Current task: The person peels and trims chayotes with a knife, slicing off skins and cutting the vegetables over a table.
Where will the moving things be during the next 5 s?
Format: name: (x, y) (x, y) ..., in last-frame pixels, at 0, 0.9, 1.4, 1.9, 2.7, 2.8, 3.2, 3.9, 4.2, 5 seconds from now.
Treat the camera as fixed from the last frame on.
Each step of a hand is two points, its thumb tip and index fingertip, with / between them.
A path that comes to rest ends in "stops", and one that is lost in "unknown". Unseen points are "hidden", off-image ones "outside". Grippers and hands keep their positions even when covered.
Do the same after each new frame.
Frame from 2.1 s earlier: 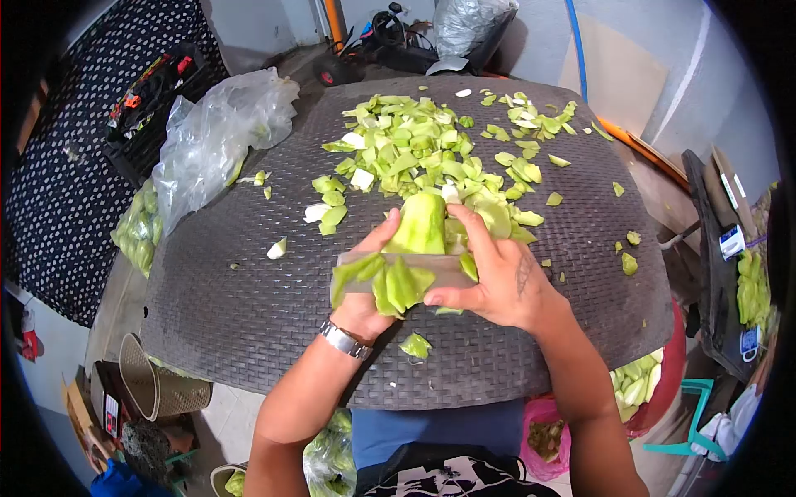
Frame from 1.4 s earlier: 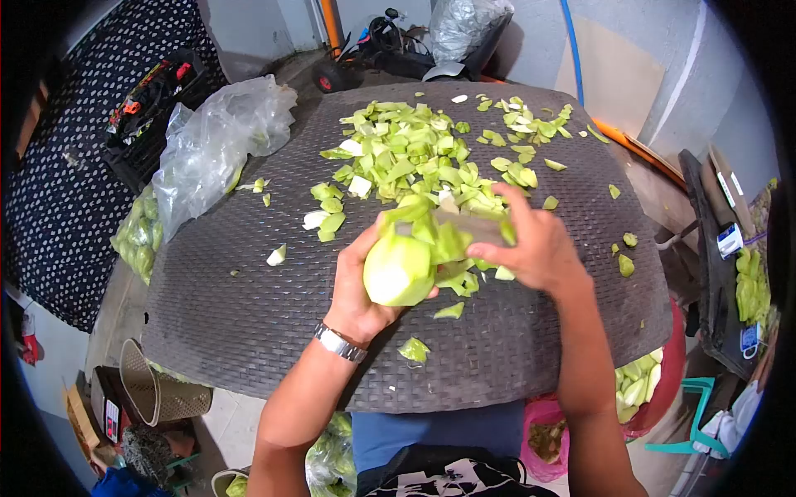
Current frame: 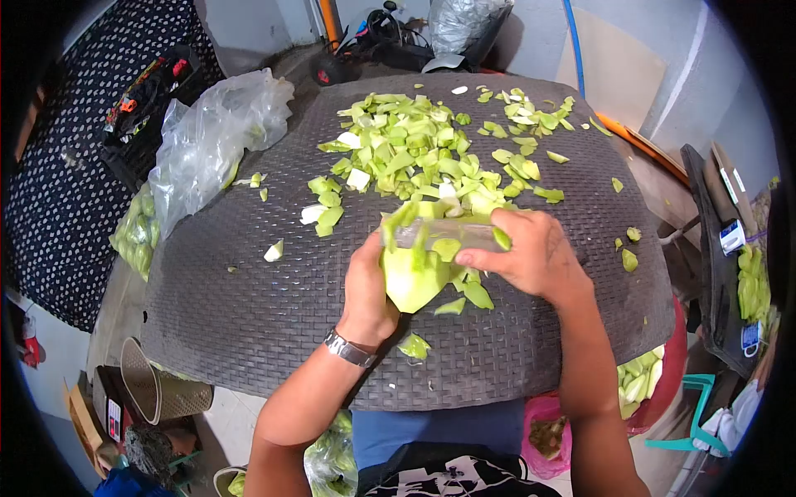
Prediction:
pale green chayote: (415, 266) (392, 237) (396, 259) (412, 307) (427, 213) (426, 214) (428, 215) (442, 246) (433, 242) (415, 224)
large knife with black handle: (454, 235) (519, 283) (528, 370) (461, 314) (414, 270) (412, 273) (435, 247) (450, 229) (492, 205) (460, 182)
left hand: (387, 220)/(415, 212) (366, 206)/(405, 205) (349, 233)/(391, 222) (381, 254)/(423, 251) (399, 187)/(434, 183) (398, 188)/(435, 183) (400, 185)/(431, 183) (421, 200)/(449, 202) (418, 195)/(453, 201) (399, 193)/(429, 198)
right hand: (463, 261)/(508, 244) (536, 252)/(507, 319) (513, 401)/(478, 403) (466, 358)/(502, 326) (422, 298)/(471, 242) (421, 302)/(470, 246) (439, 280)/(489, 236) (464, 248)/(506, 214) (496, 224)/(537, 207) (483, 211)/(507, 226)

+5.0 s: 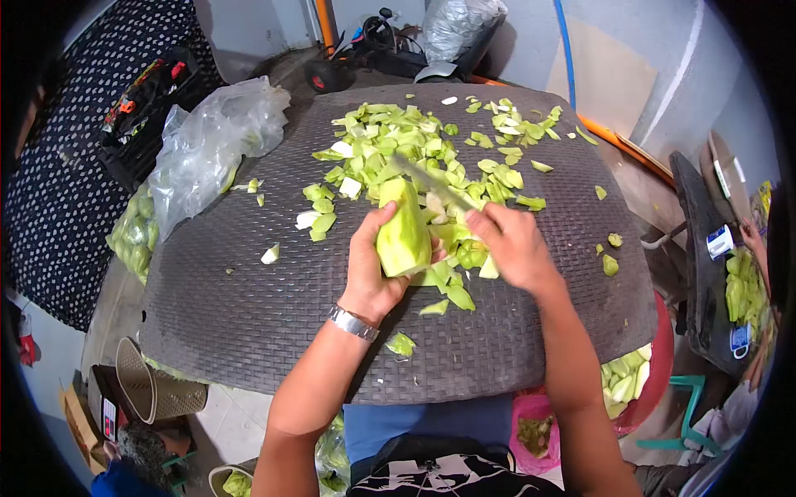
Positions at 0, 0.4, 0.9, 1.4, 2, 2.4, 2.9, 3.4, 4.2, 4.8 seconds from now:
pale green chayote: (402, 231) (404, 226) (405, 222) (409, 223) (416, 223) (420, 248) (426, 242) (406, 233) (400, 234) (405, 228)
large knife with black handle: (444, 193) (396, 275) (407, 261) (415, 250) (415, 251) (434, 229) (474, 180) (479, 207) (391, 278) (402, 255)
left hand: (388, 203)/(416, 207) (385, 196)/(420, 194) (385, 203)/(415, 197) (384, 206)/(406, 200) (391, 208)/(414, 197) (391, 214)/(418, 207) (399, 210)/(442, 214) (388, 212)/(414, 205) stops
right hand: (464, 219)/(488, 233) (406, 299)/(446, 256) (413, 286)/(457, 251) (425, 267)/(469, 238) (423, 272)/(463, 243) (443, 250)/(482, 230) (486, 211)/(512, 216) (499, 192)/(464, 244) (404, 301)/(440, 255) (419, 280)/(458, 245)

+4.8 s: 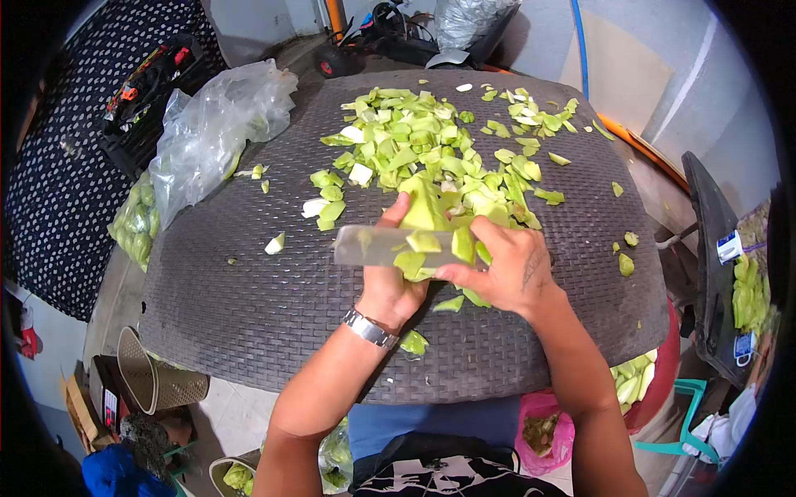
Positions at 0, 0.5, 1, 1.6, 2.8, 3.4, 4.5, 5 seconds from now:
pale green chayote: (422, 220) (426, 214) (434, 216) (435, 221) (437, 235) (420, 222) (459, 218) (447, 228)
large knife with black handle: (418, 248) (419, 255) (424, 266) (417, 286) (485, 182) (496, 189) (435, 255) (521, 170)
left hand: (398, 195)/(433, 196) (392, 197)/(437, 196) (410, 198)/(450, 194) (412, 196)/(456, 195) (413, 193)/(458, 202) (402, 193)/(428, 190) (482, 283)/(451, 176) (457, 235)/(447, 203)
right hand: (436, 276)/(478, 239) (443, 274)/(485, 240) (442, 292)/(488, 250) (443, 298)/(486, 254) (511, 200)/(534, 237) (509, 191)/(491, 250) (465, 269)/(506, 242) (539, 177)/(533, 235)

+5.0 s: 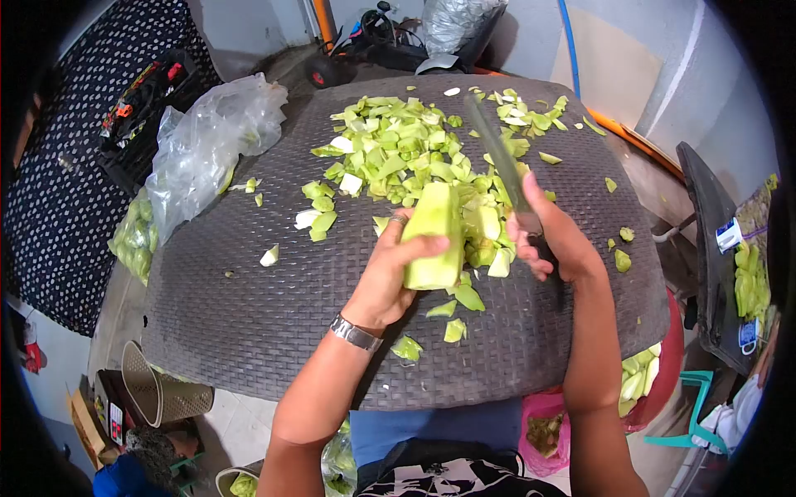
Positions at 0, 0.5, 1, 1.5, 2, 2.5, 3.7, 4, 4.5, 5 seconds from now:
pale green chayote: (434, 234) (390, 216) (412, 222) (416, 226) (412, 222) (415, 221) (426, 238) (408, 231) (415, 226) (417, 228)
large knife with black handle: (506, 171) (510, 183) (398, 267) (394, 282) (406, 260) (400, 269) (471, 180) (467, 193) (397, 274) (398, 278)
left hand: (442, 240)/(434, 209) (371, 198)/(391, 187) (385, 201)/(422, 196) (393, 207)/(423, 198) (381, 207)/(414, 200) (385, 206)/(420, 195) (401, 204)/(433, 204) (381, 197)/(413, 194) (393, 208)/(428, 202) (394, 210)/(434, 203)
right hand: (524, 178)/(522, 237) (528, 170)/(501, 225) (420, 296)/(463, 255) (413, 311)/(455, 262) (423, 289)/(467, 251) (421, 295)/(464, 259) (486, 210)/(519, 224) (485, 209)/(496, 253) (418, 306)/(462, 260) (416, 308)/(462, 262)

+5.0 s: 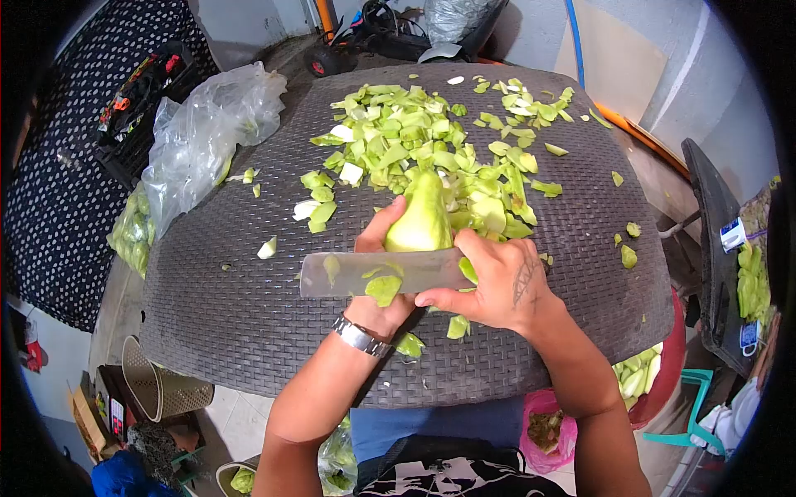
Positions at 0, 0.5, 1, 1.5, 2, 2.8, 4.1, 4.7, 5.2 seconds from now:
pale green chayote: (420, 220) (427, 230) (427, 221) (425, 243) (420, 225) (423, 229) (452, 212) (447, 228) (435, 226)
large knife with black handle: (399, 272) (422, 240) (418, 267) (455, 213) (488, 167) (474, 166) (448, 231) (457, 216) (502, 161)
left hand: (396, 201)/(438, 194) (393, 203)/(424, 198) (400, 198)/(434, 195) (391, 205)/(430, 202) (390, 189)/(427, 187) (397, 192)/(430, 192) (475, 280)/(442, 176) (474, 279)/(445, 180) (447, 232)/(443, 197)
right hand: (418, 304)/(467, 255) (441, 271)/(482, 239) (443, 284)/(482, 249) (468, 241)/(506, 221) (509, 197)/(532, 236) (493, 201)/(522, 227) (475, 252)/(513, 228) (479, 243)/(509, 221) (533, 184)/(549, 226)

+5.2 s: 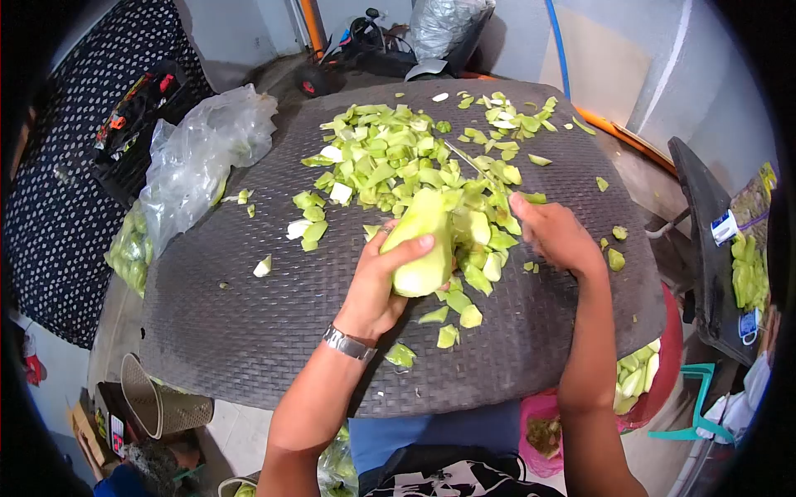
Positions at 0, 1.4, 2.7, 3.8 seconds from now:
pale green chayote: (419, 241) (412, 234) (411, 249) (396, 242)
large knife with black handle: (484, 175) (391, 283) (407, 241) (500, 252)
left hand: (430, 246)/(427, 213) (384, 216)/(423, 209) (383, 223)/(401, 214) (378, 208)/(401, 208)
right hand: (514, 196)/(532, 235) (415, 309)/(454, 264) (431, 267)/(469, 249) (526, 227)/(482, 292)

